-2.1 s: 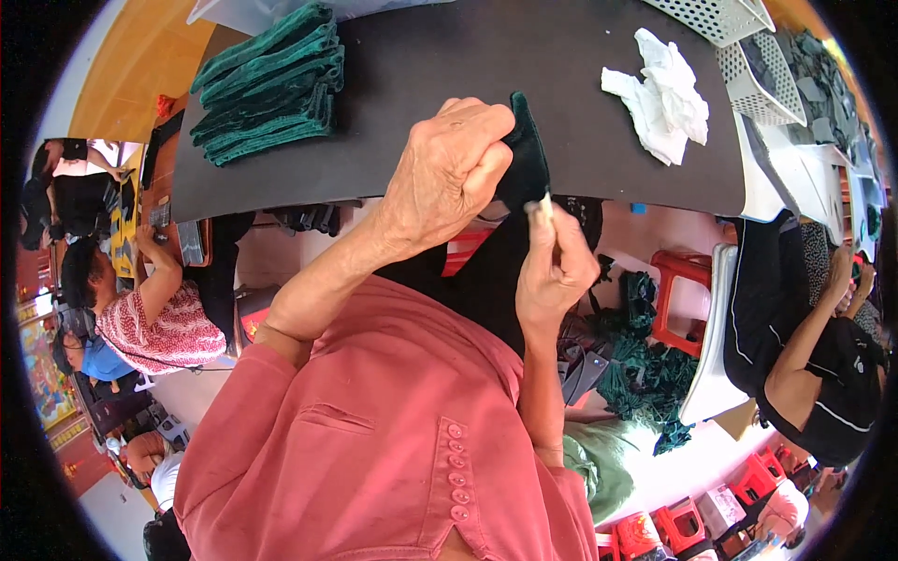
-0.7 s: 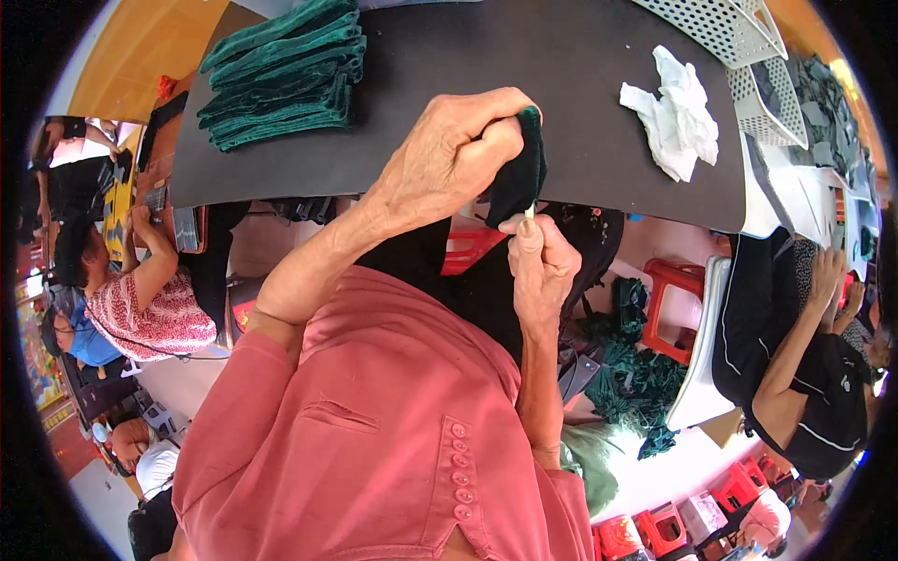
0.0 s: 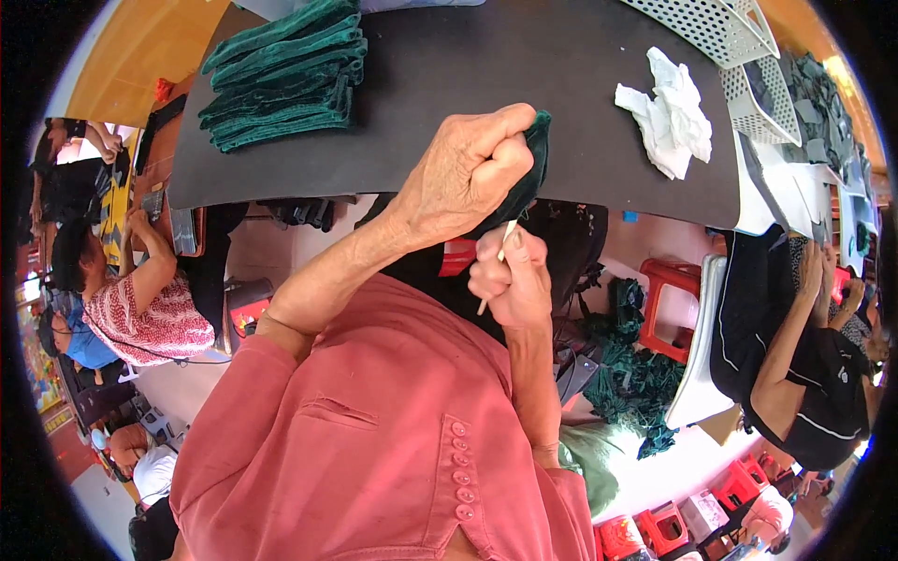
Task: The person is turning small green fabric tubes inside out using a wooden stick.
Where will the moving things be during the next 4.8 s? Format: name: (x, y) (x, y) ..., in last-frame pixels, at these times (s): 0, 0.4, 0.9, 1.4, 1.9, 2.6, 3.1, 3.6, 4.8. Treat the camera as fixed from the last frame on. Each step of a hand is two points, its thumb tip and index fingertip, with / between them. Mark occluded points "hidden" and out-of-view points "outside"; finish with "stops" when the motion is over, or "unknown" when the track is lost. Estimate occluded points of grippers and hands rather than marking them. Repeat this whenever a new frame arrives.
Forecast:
green velvet fabric tube: (525, 182) (513, 182) (519, 188) (516, 194) (523, 197) (517, 191) (528, 189) (546, 187) (565, 154)
wooden stick: (507, 238) (519, 218) (516, 226) (521, 229) (515, 234) (522, 230) (519, 228) (544, 222) (556, 223)
left hand: (505, 140)/(516, 151) (496, 130)/(509, 146) (521, 142)/(546, 126) (508, 136)/(493, 143) (505, 152)/(503, 167) (513, 142)/(503, 153) (508, 160)/(489, 164) (514, 168)/(501, 167) (580, 178)/(588, 154)
right hand: (518, 234)/(483, 258) (518, 226)/(494, 237) (521, 234)/(485, 246) (522, 236)/(492, 248) (518, 242)/(484, 253) (522, 238)/(492, 250) (521, 238)/(489, 252) (538, 228)/(525, 227) (545, 232)/(532, 235)

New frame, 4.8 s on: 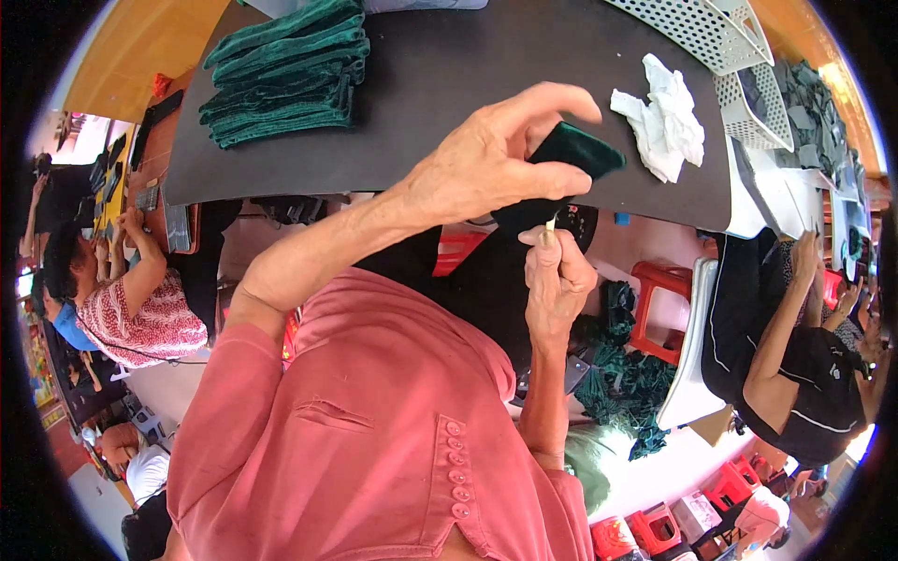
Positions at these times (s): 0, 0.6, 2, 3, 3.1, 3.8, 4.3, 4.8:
green velvet fabric tube: (561, 157) (556, 164) (531, 164) (541, 145) (541, 148) (556, 141) stops
wooden stick: (550, 224) (553, 207) (587, 227) (618, 206) (624, 196) (636, 192) (594, 206) (595, 204)
left hand: (576, 180)/(584, 157) (526, 154)/(517, 169) (559, 128)/(556, 125) (573, 66)/(594, 71) (579, 64)/(600, 69) (531, 122)/(546, 108) (521, 122)/(518, 120) (520, 128)/(516, 127)
right hand: (539, 233)/(526, 236) (545, 222)/(527, 227) (580, 238)/(605, 243) (628, 222)/(644, 222) (625, 218)/(640, 216) (640, 222)/(642, 217) (614, 233)/(619, 234) (612, 236)/(616, 240)

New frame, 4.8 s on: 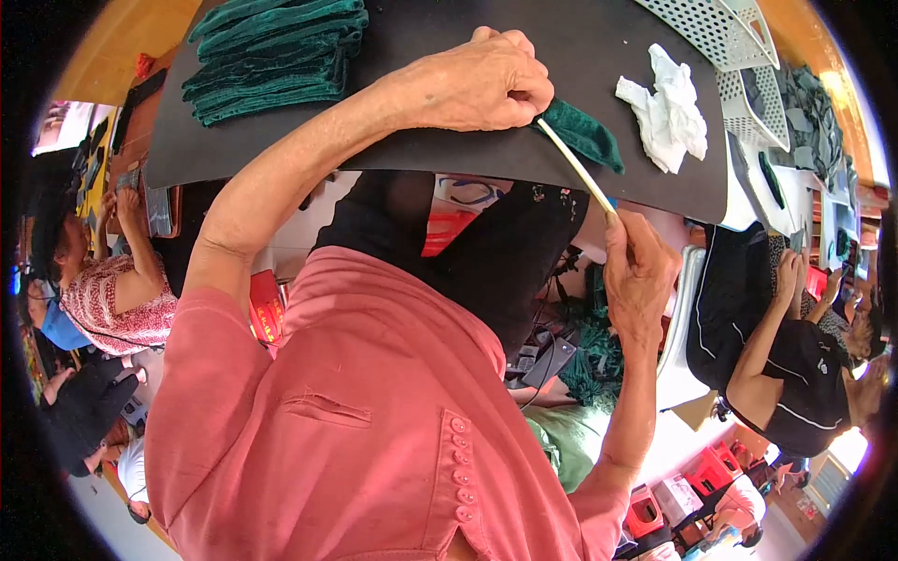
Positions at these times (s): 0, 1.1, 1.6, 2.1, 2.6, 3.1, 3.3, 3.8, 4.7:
green velvet fabric tube: (564, 121) (564, 114) (564, 115) (600, 137) (568, 108) (551, 116) (565, 109) (553, 119) (553, 145)
wooden stick: (595, 189) (592, 189) (594, 184) (590, 183) (590, 177) (560, 186) (573, 181) (558, 187) hidden
left hand: (523, 109)/(518, 108) (533, 101)/(523, 98) (532, 101)/(521, 99) (549, 161)/(555, 148) (571, 138)/(544, 95) (571, 104)/(585, 116) (562, 97)/(557, 65) (553, 154)/(534, 130) (512, 83)/(554, 85)
right hand: (612, 222)/(615, 227) (609, 218)/(615, 225) (609, 214)/(618, 214) (592, 194)/(608, 208) (582, 188)/(583, 202) (553, 195)/(553, 193) (564, 193)/(563, 191) (548, 192)/(545, 192) (555, 204)/(529, 216)

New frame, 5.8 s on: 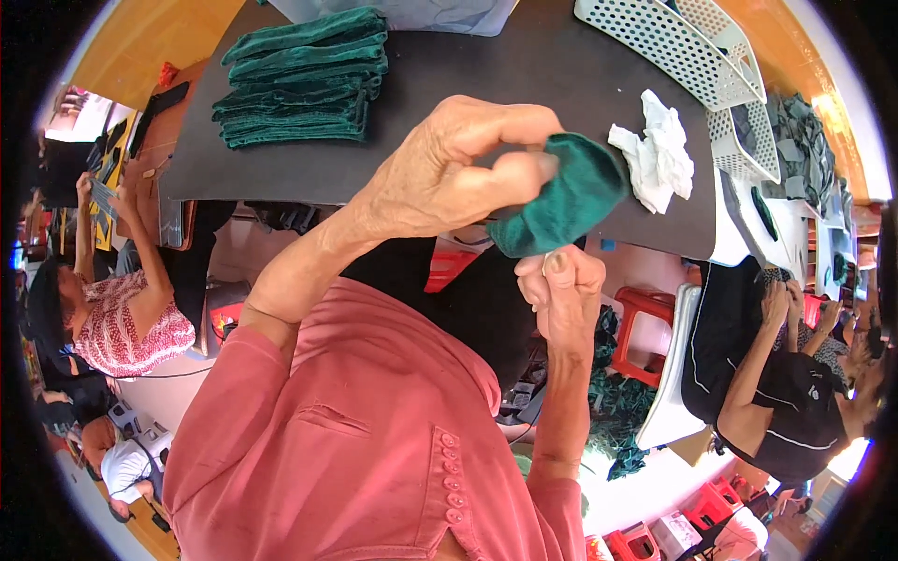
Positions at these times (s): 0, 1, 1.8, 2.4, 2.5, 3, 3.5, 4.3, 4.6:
green velvet fabric tube: (564, 199) (557, 201) (561, 199) (554, 193) (551, 196) (561, 201) (554, 208) (549, 224) (547, 208)
wooden stick: hidden hidden hidden (548, 244) hidden hidden hidden (519, 273) (520, 270)
left hand: (536, 174)/(559, 163) (528, 172)/(545, 161) (548, 176)/(569, 153) (536, 162)/(547, 155) (530, 159)/(534, 157) (543, 176)/(528, 175) (530, 178)/(561, 149) (534, 183)/(547, 181) (527, 176)/(535, 177)
right hand: (556, 253)/(519, 271) (555, 251)/(515, 264) (550, 242)/(519, 251) (542, 238)/(523, 245) (541, 237)/(523, 243) (561, 234)/(546, 234) (544, 240)/(511, 251) (547, 256)/(513, 286) (556, 233)/(551, 233)

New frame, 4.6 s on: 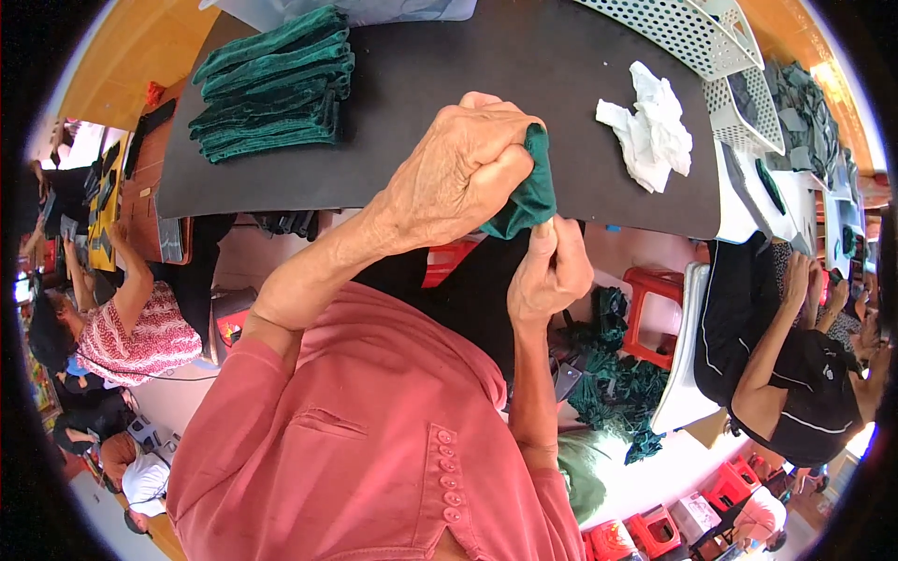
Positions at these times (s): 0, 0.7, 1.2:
green velvet fabric tube: (530, 194) (517, 218) (509, 233)
left hand: (505, 161)/(516, 162) (516, 154)/(548, 134) (528, 169)/(537, 170)
right hand: (545, 219)/(542, 220) (530, 237)/(493, 248) (526, 242)/(494, 266)

